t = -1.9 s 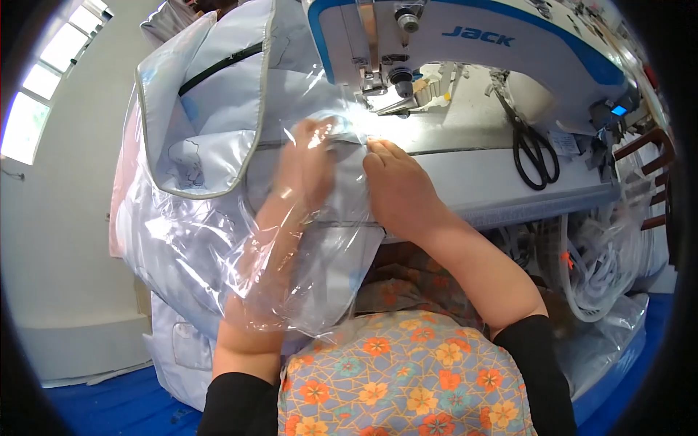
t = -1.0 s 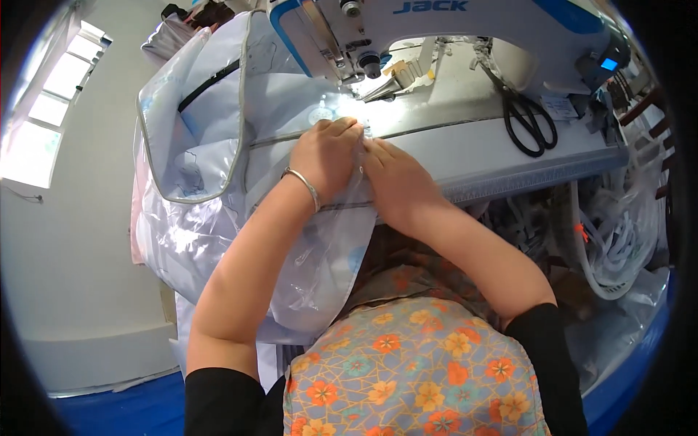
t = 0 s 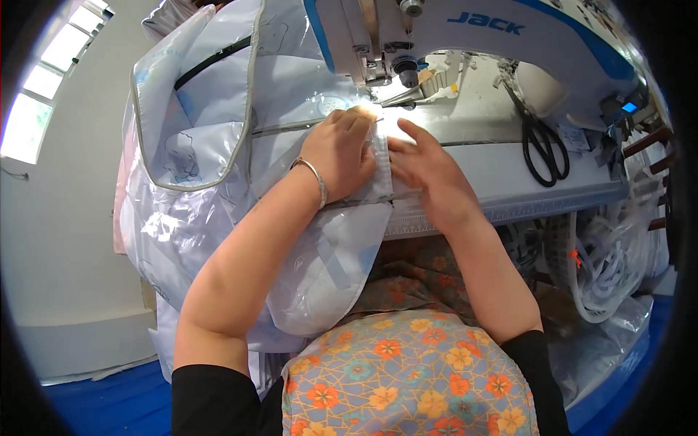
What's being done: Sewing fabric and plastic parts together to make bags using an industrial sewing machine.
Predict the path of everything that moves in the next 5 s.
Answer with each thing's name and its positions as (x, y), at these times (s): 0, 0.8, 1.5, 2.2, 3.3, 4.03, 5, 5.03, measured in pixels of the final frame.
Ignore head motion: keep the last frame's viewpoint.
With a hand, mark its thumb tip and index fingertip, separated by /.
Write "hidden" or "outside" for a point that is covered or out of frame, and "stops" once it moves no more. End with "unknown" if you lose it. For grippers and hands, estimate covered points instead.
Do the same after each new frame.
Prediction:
pale lavender printed fabric bag: (251, 169) (246, 172) (247, 171) (234, 179) (240, 188) (235, 201) (247, 197) (247, 198)
clear plastic sheet: (267, 207) (261, 209) (260, 204) (258, 208) (257, 201) (243, 213) (261, 201) (261, 199)
left hand: (364, 150)/(373, 121) (370, 148)/(370, 128) (370, 154)/(372, 141) (354, 224)/(356, 204) (364, 164)/(362, 165) (366, 158)/(375, 139) (372, 170)/(379, 143) (371, 167)/(378, 141)
right hand: (390, 166)/(392, 129) (390, 126)/(388, 105) (420, 86)/(425, 82) (367, 261)/(353, 250) (352, 302)/(334, 285) (312, 256)/(295, 262) (356, 265)/(337, 260) (355, 260)/(337, 254)

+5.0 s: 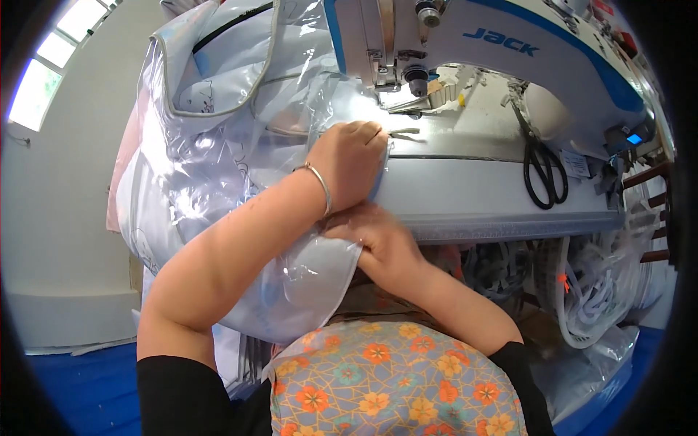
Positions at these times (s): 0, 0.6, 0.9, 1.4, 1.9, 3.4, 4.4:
pale lavender printed fabric bag: (249, 169) (252, 159) (250, 158) (252, 168) (252, 173) (218, 219) (219, 255)
clear plastic sheet: (262, 172) (269, 154) (267, 153) (263, 154) (262, 154) (197, 130) (228, 257)
left hand: (374, 160)/(384, 135) (374, 146)/(378, 137) (376, 146)/(381, 131) (382, 151)/(387, 128) (380, 150)/(377, 146) (195, 180)/(193, 172) (269, 409)/(265, 392)
right hand: (346, 246)/(329, 237) (384, 226)/(364, 213) (383, 220)/(369, 208) (400, 119)/(400, 114) (402, 134)/(398, 130) (346, 193)/(358, 188) (326, 329)/(313, 326)

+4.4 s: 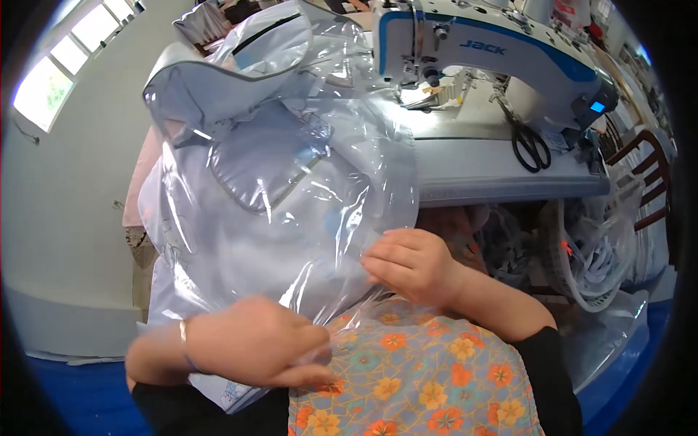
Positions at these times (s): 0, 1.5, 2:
pale lavender printed fabric bag: (278, 207) (281, 170) (289, 176)
clear plastic sheet: (292, 202) (302, 173) (309, 183)
left hand: (326, 355)/(322, 335) (373, 150)/(391, 129) (396, 154)/(403, 137)
right hand: (373, 274)/(364, 267) (406, 222)/(403, 210) (373, 273)/(364, 267)

